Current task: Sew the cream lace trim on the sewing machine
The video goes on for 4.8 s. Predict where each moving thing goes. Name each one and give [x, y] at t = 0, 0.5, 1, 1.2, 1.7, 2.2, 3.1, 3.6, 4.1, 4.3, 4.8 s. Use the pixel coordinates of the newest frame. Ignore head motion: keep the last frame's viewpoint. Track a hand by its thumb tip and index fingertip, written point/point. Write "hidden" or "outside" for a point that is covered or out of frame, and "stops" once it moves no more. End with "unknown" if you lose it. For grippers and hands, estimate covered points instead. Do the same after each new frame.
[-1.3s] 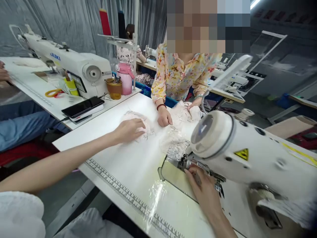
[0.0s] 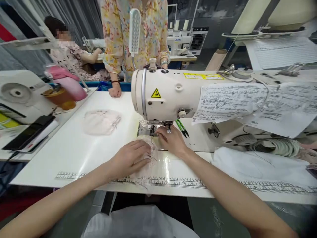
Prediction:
cream lace piece: [144, 162] [142, 159] [145, 152] [145, 151] [146, 150] [144, 148] [148, 140] [148, 141] [150, 143] [150, 142] [149, 139]
left hand: [148, 160]/[152, 157] [147, 149]/[152, 140] [150, 141]/[153, 134] [149, 139]/[153, 133] [149, 140]/[153, 132] [148, 142]/[152, 134] [143, 134]/[148, 139] [142, 139]/[153, 134] [143, 140]/[153, 133] [143, 141]/[153, 133] [143, 138]/[152, 134]
right hand: [161, 134]/[156, 134] [161, 137]/[154, 138] [163, 137]/[154, 135] [163, 138]/[154, 134] [162, 138]/[154, 134] [162, 137]/[154, 134] [157, 138]/[152, 136] [156, 139]/[150, 141] [158, 137]/[153, 138] stops

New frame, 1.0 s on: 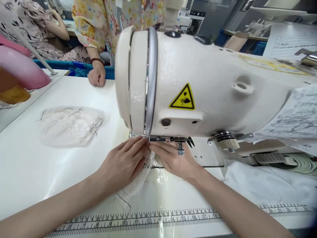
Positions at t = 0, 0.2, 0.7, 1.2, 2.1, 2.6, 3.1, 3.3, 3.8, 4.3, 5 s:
cream lace piece: [139, 176] [139, 173] [140, 172] [138, 170] [144, 156] [143, 158] [146, 160] [147, 158] [145, 155] [138, 145] [139, 144]
left hand: [146, 157]/[150, 146] [145, 155]/[149, 145] [145, 156]/[151, 144] [144, 162]/[149, 148] [137, 150]/[143, 154] [134, 155]/[149, 147] [136, 156]/[150, 145] [135, 157]/[150, 144] [137, 154]/[149, 147] [135, 153]/[145, 145] [138, 159]/[144, 143]
right hand: [163, 150]/[152, 146] [163, 150]/[151, 145] [162, 151]/[151, 145] [162, 149]/[151, 145] [156, 154]/[149, 149] [154, 154]/[146, 156] [158, 152]/[151, 153] [159, 150]/[152, 151] [157, 150]/[150, 151] [153, 152]/[144, 152] [157, 151]/[147, 152]

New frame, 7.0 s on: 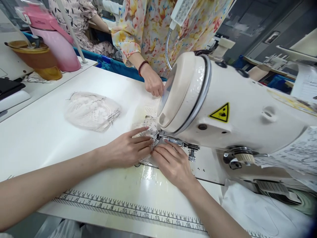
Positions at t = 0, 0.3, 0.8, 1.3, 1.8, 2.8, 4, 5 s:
cream lace piece: [150, 134] [148, 134] [146, 131] [148, 130] [148, 129] [149, 124] [145, 123] [146, 121]
left hand: [146, 150]/[150, 150] [148, 151]/[143, 154] [145, 158]/[157, 147] [143, 158]/[156, 148] [146, 158]/[158, 146] [152, 157]/[161, 147] [151, 150]/[156, 145] [151, 152]/[158, 142]
right hand: [159, 153]/[153, 154] [150, 158]/[150, 159] [151, 159]/[147, 162] [154, 159]/[149, 161] [158, 158]/[152, 161] [166, 151]/[162, 151] [160, 155]/[158, 149] [164, 149]/[162, 141]

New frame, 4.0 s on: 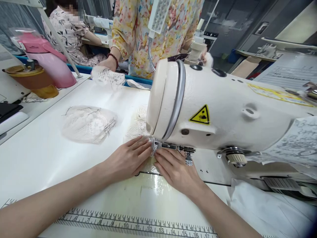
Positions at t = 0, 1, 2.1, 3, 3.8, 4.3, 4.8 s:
cream lace piece: [139, 131] [140, 128] [140, 127] [139, 124] stops
cream lace piece: [89, 124] [89, 124] [89, 124] [89, 124] [93, 121] [6, 84] [137, 186]
left hand: [148, 157]/[153, 151] [149, 159]/[156, 148] [149, 157]/[154, 147] [148, 158]/[153, 145] [95, 127]/[94, 132] outside [147, 150]/[145, 152]
right hand: [158, 162]/[156, 155] [162, 155]/[159, 146] [158, 159]/[156, 149] [162, 155]/[163, 155] [164, 155]/[165, 153] [164, 155]/[164, 154] [170, 150]/[166, 148]

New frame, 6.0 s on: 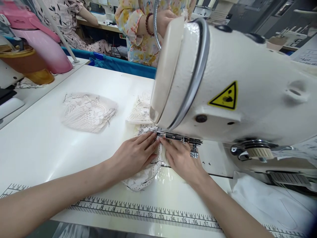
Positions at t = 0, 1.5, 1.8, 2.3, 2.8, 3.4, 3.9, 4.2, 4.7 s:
cream lace piece: [146, 165] [150, 150] [148, 147] [148, 145] [149, 144] [147, 142] [146, 139] [146, 138] [147, 137]
left hand: [158, 153]/[160, 142] [150, 156]/[150, 162] [148, 156]/[148, 160] [147, 162]/[155, 155] [150, 160]/[158, 153] [141, 155]/[152, 149] [142, 152]/[149, 149] [144, 153]/[154, 143] [147, 156]/[158, 144]
right hand: [169, 147]/[161, 141] [164, 160]/[158, 157] [163, 158]/[155, 160] [164, 157]/[157, 159] [168, 154]/[160, 154] [158, 155]/[151, 156] [159, 152]/[152, 153] [161, 151]/[154, 150] [163, 150]/[155, 148]

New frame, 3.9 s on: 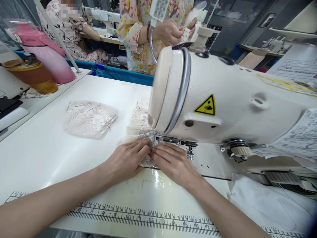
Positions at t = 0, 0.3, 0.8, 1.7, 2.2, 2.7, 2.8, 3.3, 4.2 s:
cream lace piece: [145, 143] [145, 143] [146, 141] [143, 137] [143, 134] [142, 132] stops
left hand: [142, 156]/[148, 153] [143, 157]/[153, 147] [146, 161]/[157, 148] [149, 155]/[154, 152] [144, 153]/[154, 147] [144, 155]/[154, 145] [145, 156]/[155, 145] [148, 157]/[155, 145] [148, 158]/[156, 149]
right hand: [158, 156]/[151, 157] [160, 154]/[153, 154] [162, 154]/[154, 152] [164, 152]/[155, 150] [156, 155]/[150, 158] [156, 155]/[151, 158] [158, 154]/[152, 157] [162, 153]/[156, 152] [163, 155]/[156, 154]

